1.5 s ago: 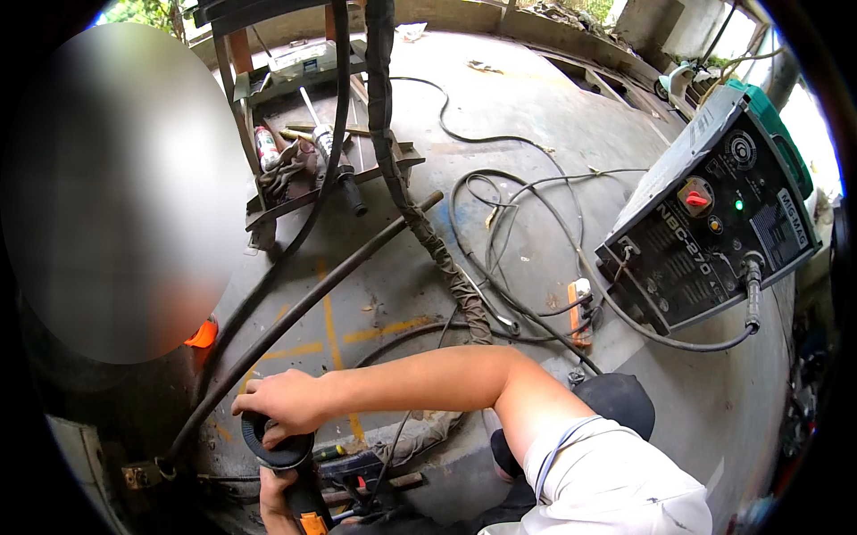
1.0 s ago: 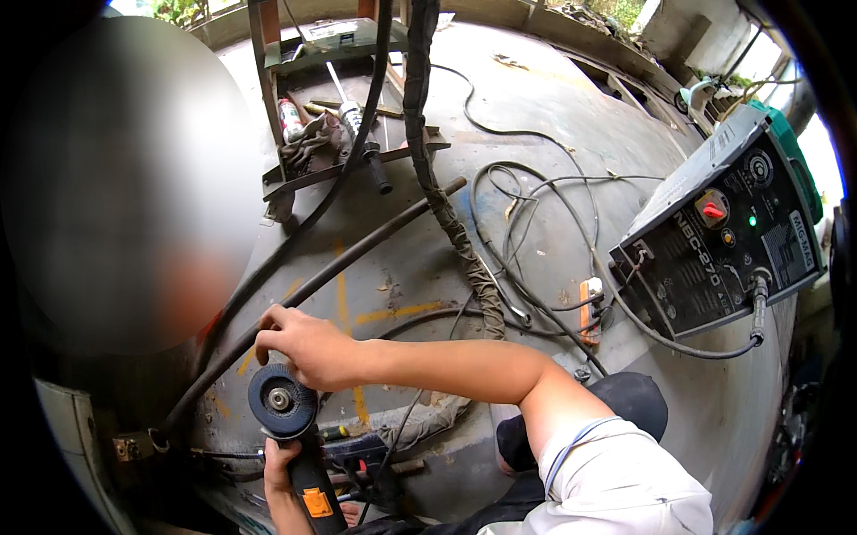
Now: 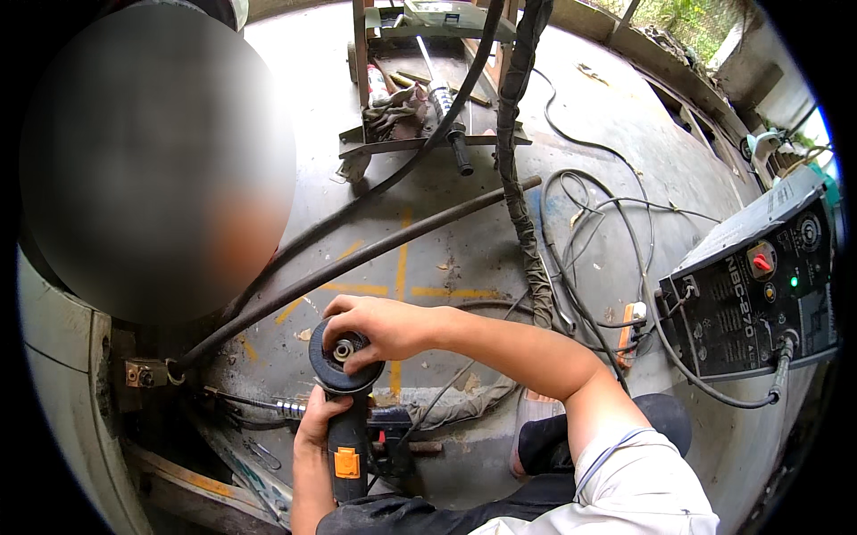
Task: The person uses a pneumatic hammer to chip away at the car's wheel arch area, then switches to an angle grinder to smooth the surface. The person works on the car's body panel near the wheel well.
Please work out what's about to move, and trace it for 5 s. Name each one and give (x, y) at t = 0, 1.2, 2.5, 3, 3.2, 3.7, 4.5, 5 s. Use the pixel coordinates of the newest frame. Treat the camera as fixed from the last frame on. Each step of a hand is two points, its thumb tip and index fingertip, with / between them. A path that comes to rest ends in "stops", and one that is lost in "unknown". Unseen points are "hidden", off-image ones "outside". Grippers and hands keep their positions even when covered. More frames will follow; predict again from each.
black and orange angle grinder: (347, 431) (332, 406) (340, 422) (342, 414) (348, 413) (348, 420) (297, 451) (378, 414)
black grinding disc: (344, 356) (430, 116) stops
olive green cutting disc: hidden hidden hidden (421, 88) (421, 91) (424, 78) (231, 341) (368, 299)
left hand: (349, 402)/(355, 374) (344, 377)/(319, 350) (360, 410)/(375, 413) (360, 416)/(373, 421) (363, 415)/(371, 421) (349, 421)/(344, 414) (294, 415)/(298, 358) (394, 373)/(376, 320)
right hand: (357, 362)/(336, 344) (444, 111)/(452, 116) (435, 85)/(434, 78) (413, 97)/(424, 89) (416, 95)/(422, 95) (426, 76)/(433, 77) (317, 356)/(275, 358) (381, 263)/(383, 249)

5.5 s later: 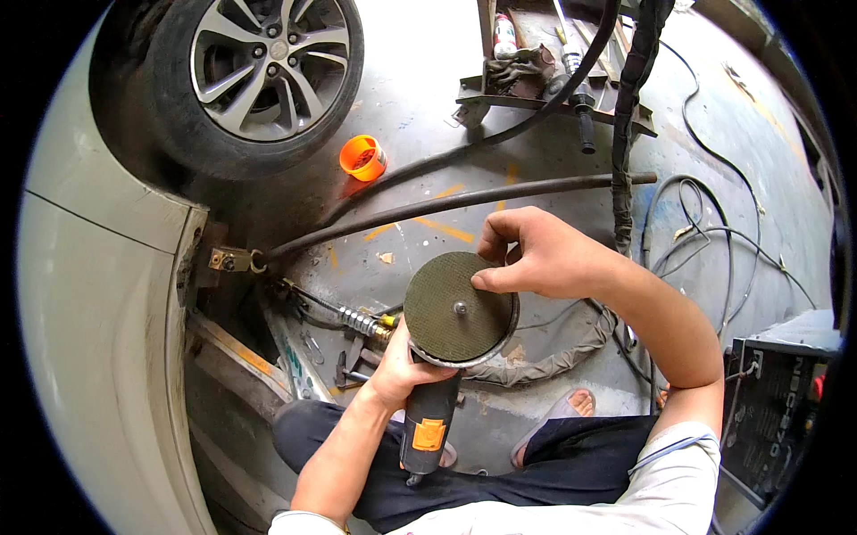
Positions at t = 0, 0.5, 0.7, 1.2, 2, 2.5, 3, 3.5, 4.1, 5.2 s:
black and orange angle grinder: (434, 393) (438, 399) (438, 400) (446, 405) (446, 401) (443, 395) (446, 396) (447, 395) (441, 395) (447, 370)
olive green cutting disc: (459, 308) (444, 310) (445, 310) (458, 318) (461, 313) (451, 304) (455, 304) (457, 304) (442, 301) (449, 307)
small metal flange nut: hidden (478, 260) (476, 232) (501, 246) (496, 233) (441, 307) (444, 303) (447, 301) (452, 299) hidden
left hand: (454, 371)/(447, 304) (438, 370)/(471, 342) (443, 374)/(470, 347) (458, 377)/(457, 332) (459, 373)/(467, 335) (455, 367)/(462, 325) (457, 364)/(457, 322) (461, 361)/(456, 318) (459, 357)/(449, 313) (460, 333)/(407, 280)
right hand: (480, 281)/(487, 260) (481, 267)/(464, 255) (479, 248)/(464, 230) (472, 265)/(480, 260) (470, 253)/(478, 244) (468, 310)/(444, 299) (460, 313)/(468, 294) (465, 301)/(442, 285) (463, 277)/(432, 256) (405, 232)/(422, 246)

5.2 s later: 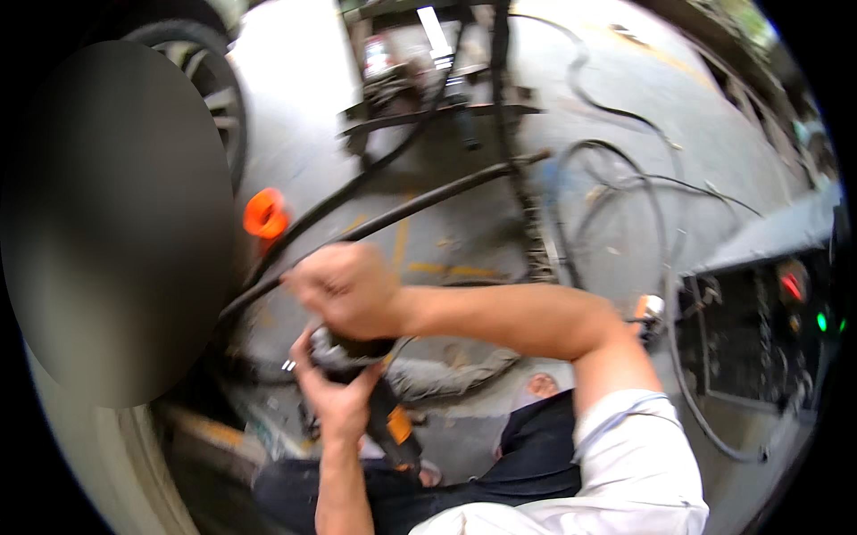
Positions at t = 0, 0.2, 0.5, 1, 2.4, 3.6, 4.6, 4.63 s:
black and orange angle grinder: (375, 399) (362, 388) (366, 377) (245, 338) (217, 394) (186, 380) stops
olive green cutting disc: (359, 340) (361, 331) (336, 290) (216, 263) (183, 337) (155, 345) stops
small metal flange nut: hidden hidden (337, 288) hidden (182, 336) (155, 345) stops
left hand: (381, 361)/(320, 324) (379, 355)/(318, 324) (363, 337)/(326, 309) (248, 367)/(236, 334) (261, 456)/(225, 413) (223, 423)/(180, 395) stops
right hand: (293, 283)/(315, 291) (298, 274)/(324, 286) (343, 181)/(349, 173) (239, 360)/(246, 341) (204, 375)/(206, 386) (179, 391)/(192, 383) stops

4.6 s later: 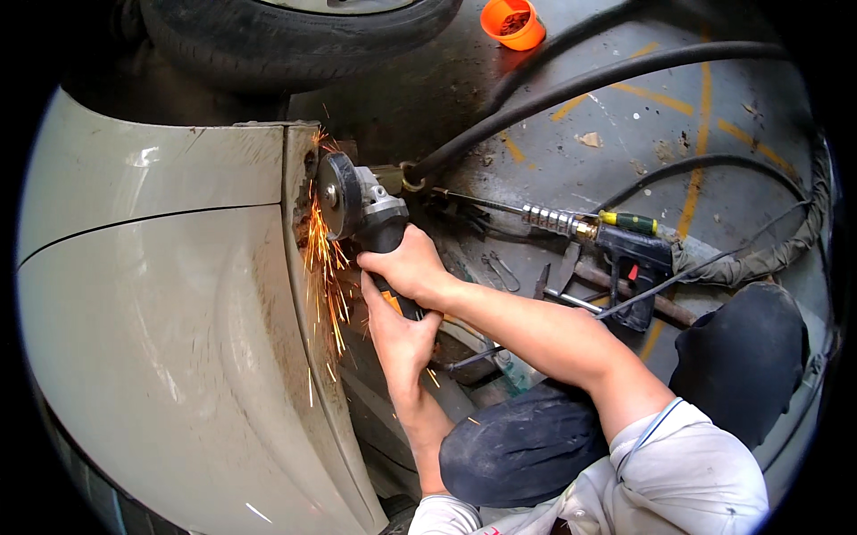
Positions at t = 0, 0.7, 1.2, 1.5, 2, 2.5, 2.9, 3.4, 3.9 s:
black and orange angle grinder: (383, 234) (382, 247) (375, 251) (374, 248) (373, 252) (375, 249) (381, 251) (372, 250) (373, 249)
olive green cutting disc: (329, 194) (336, 208) (329, 210) (328, 207) (327, 211) (333, 208) (341, 207) (328, 207) (327, 208)
small metal flange nut: (329, 194) (336, 208) (329, 210) (328, 207) (327, 211) (335, 209) (341, 207) (328, 207) (327, 208)
left hand: (434, 301)/(365, 262) (436, 316)/(384, 284) (419, 319)/(364, 279) (417, 316)/(362, 275) (410, 323)/(358, 280) (413, 322)/(366, 288) (421, 328)/(366, 282) (412, 321)/(358, 277) (415, 323)/(361, 280)
right hand: (368, 258)/(388, 246) (372, 267)/(391, 250) (359, 270)/(376, 251) (357, 268)/(375, 249) (355, 270)/(374, 254) (355, 270)/(373, 253) (364, 271)/(380, 255) (357, 269)/(377, 252) (356, 268)/(376, 251)

